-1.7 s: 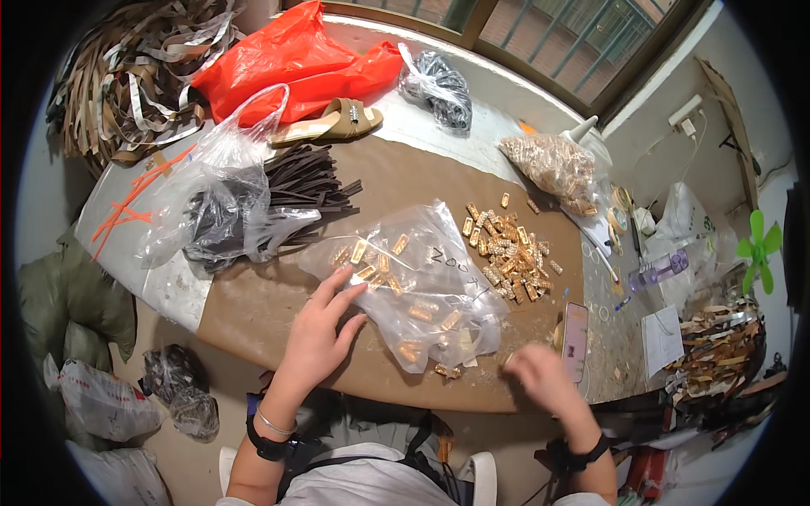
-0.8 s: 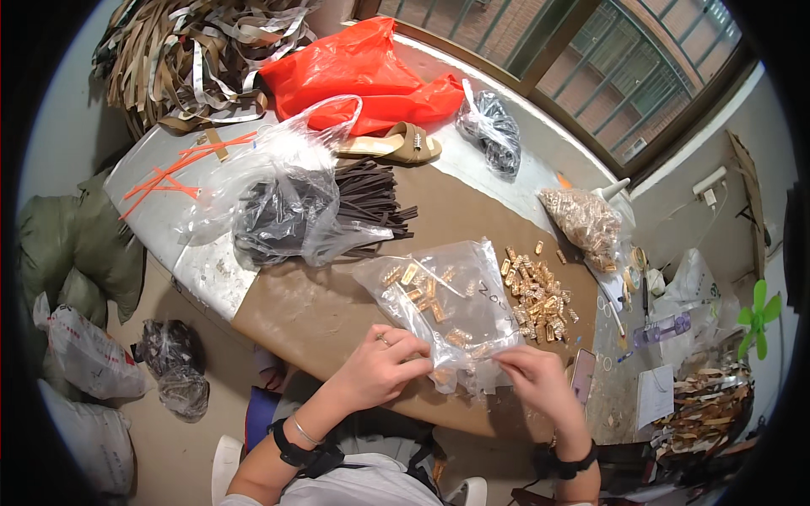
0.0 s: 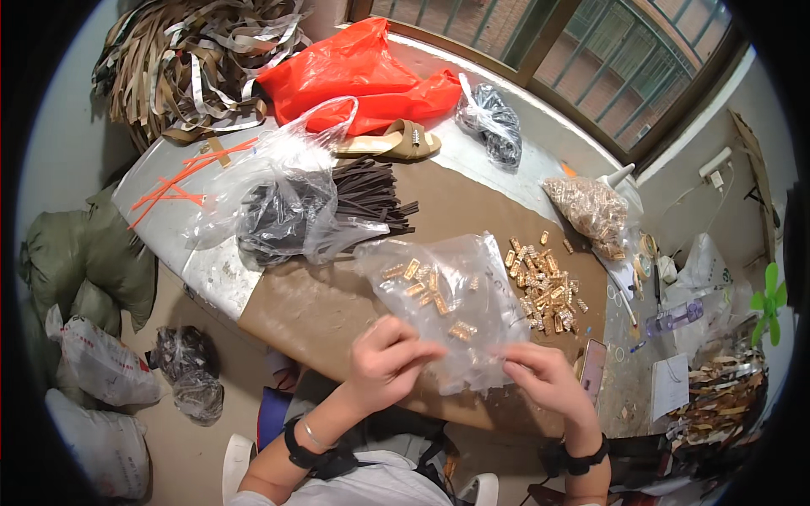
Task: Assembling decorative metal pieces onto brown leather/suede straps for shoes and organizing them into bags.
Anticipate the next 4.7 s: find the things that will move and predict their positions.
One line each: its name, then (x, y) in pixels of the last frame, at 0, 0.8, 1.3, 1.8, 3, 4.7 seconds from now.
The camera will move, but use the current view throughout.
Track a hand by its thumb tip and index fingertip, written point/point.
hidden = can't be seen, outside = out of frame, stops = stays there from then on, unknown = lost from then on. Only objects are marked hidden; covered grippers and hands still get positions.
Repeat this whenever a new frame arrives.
clear plastic bag with handwritten marking: (449, 310) (490, 291) (449, 308) (445, 309) (430, 312) (446, 319)
left hand: (426, 352)/(439, 346) (440, 267)/(483, 222) (411, 350)/(463, 346) (395, 308)/(409, 297) (372, 319)/(380, 310) (370, 327)/(381, 321)
right hand: (513, 358)/(502, 347) (515, 301)/(486, 274) (426, 314)/(424, 284) (485, 353)/(473, 344) (471, 361)/(471, 346) (568, 347)/(568, 335)

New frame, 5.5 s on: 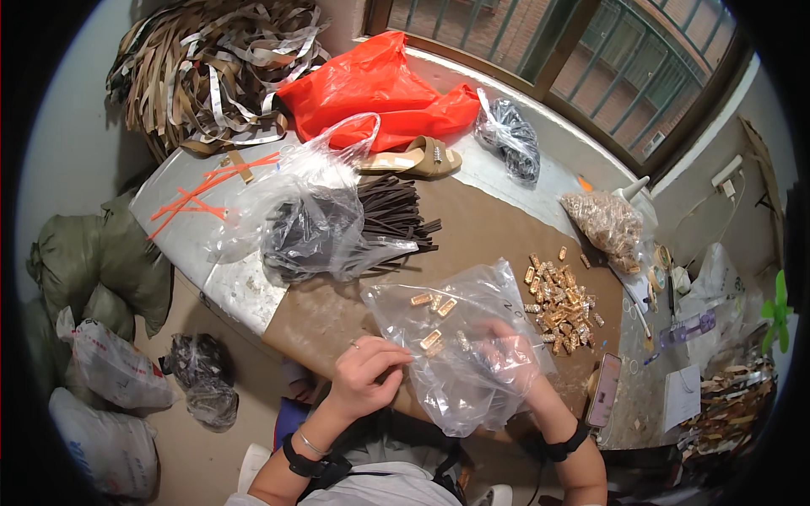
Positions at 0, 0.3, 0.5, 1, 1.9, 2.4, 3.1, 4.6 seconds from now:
clear plastic bag with handwritten marking: (458, 342) (462, 341) (460, 341) (462, 341) (459, 336) (459, 339) (435, 308) (687, 257)
handful of gold metal pieces: (434, 302) (434, 302) (434, 302) (434, 305) (484, 330) (603, 279) hidden hidden
left hand: (398, 364)/(406, 358) (399, 363)/(410, 358) (398, 364)/(408, 358) (402, 363)/(412, 355) (398, 353)/(405, 347) (391, 351)/(398, 343) (390, 354)/(400, 347) (247, 342)/(248, 328)
right hand: (470, 348)/(476, 331) (434, 355)/(458, 337) (430, 356)/(451, 341) (425, 329)/(448, 295) (464, 322)/(473, 326) (588, 286)/(589, 292) (463, 350)/(452, 328) (691, 298)/(699, 276)

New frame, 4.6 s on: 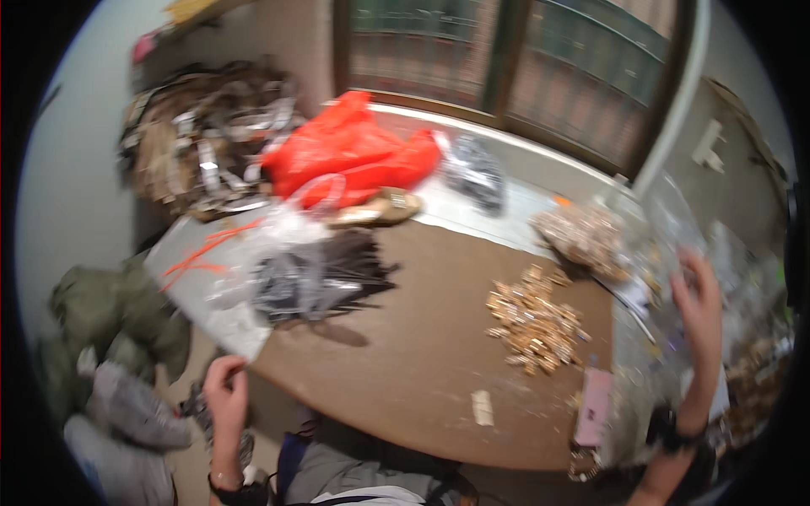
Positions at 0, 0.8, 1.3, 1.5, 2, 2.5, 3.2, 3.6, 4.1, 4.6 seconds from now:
clear plastic bag with handwritten marking: (671, 247) (671, 271) stops
clear plastic carrier bag for straps: (281, 259) (263, 272) (249, 259) (262, 260) stops
pair of dark brown straps: hidden hidden hidden hidden hidden (340, 297) (435, 413) (435, 397) (439, 412) (420, 412)
gold rhinestone metal piece: hidden hidden (541, 365) (540, 361) (508, 404) (491, 407) (444, 408) (461, 397) (453, 404) (445, 412)
left hand: (239, 374)/(240, 362) (276, 321)/(261, 317) (225, 309)/(218, 304) (297, 283)/(299, 276) (354, 299)/(349, 296) (343, 298)/(344, 293) (418, 429)/(415, 429) (433, 409)/(436, 407) (442, 417)/(440, 409) (417, 420)/(412, 414)
right hand: (673, 290)/(678, 263) (397, 423)/(396, 415) (531, 380)/(535, 369) (530, 372)/(536, 364) (501, 411)/(507, 400) (487, 411)/(493, 395) (437, 425)/(423, 427) (449, 409)/(440, 406) (449, 422)/(442, 415) (429, 425)/(424, 415)

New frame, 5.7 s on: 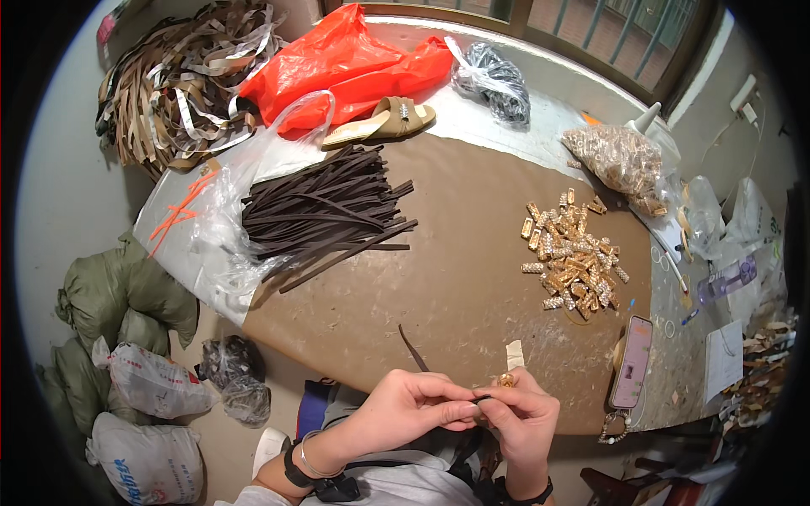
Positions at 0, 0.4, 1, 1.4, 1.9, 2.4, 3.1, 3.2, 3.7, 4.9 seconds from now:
pair of dark brown straps: (458, 397) (460, 393) (448, 389) (447, 398) (443, 400) (442, 399) (443, 382) (440, 374) (442, 384) (468, 384)
gold rhinestone metal piece: (505, 381) (510, 388) (511, 377) (483, 397) (483, 407) (480, 403) (473, 381) (472, 370) (476, 379) (458, 383)
left hand: (467, 407)/(478, 399) (463, 403)/(475, 388) (452, 396)/(458, 389) (451, 406)/(453, 397) (449, 416)/(447, 405) (454, 412)/(451, 406) (451, 386)/(457, 379) (451, 381)/(457, 371) (460, 390)/(472, 372) (445, 392)/(458, 372)
right hand: (480, 401)/(478, 385) (501, 398)/(515, 353) (514, 377)/(514, 358) (493, 393)/(492, 380) (483, 409)/(497, 396) (482, 405)/(494, 393) (480, 391)/(489, 378) (495, 384)/(501, 368) (468, 401)/(478, 392) (463, 390)/(466, 358)

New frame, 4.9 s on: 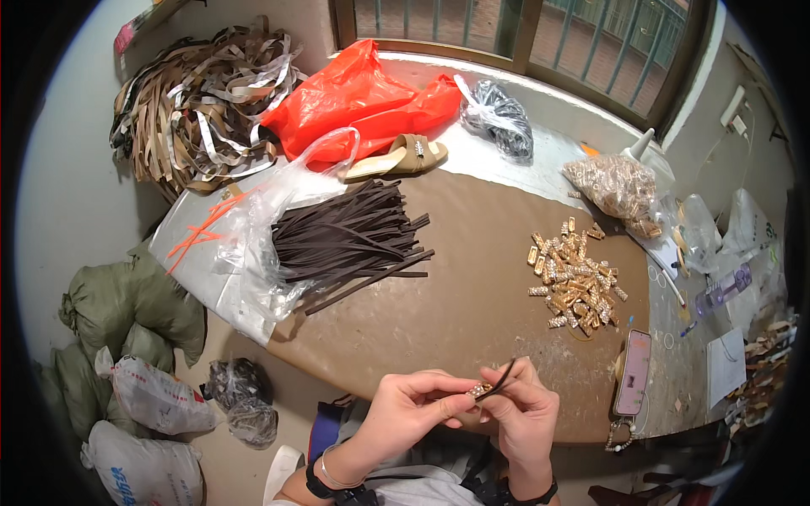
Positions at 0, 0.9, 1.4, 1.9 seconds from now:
pair of dark brown straps: (487, 391) (458, 406) (462, 397) (470, 407)
gold rhinestone metal piece: (478, 391) (460, 389) (458, 392) (469, 403)
left hand: (467, 399)/(478, 381) (447, 396)/(459, 380) (447, 396)/(455, 380) (456, 402)/(465, 390)
right hand: (483, 397)/(485, 368) (478, 415)/(472, 410) (462, 406)/(459, 397) (472, 405)/(472, 395)

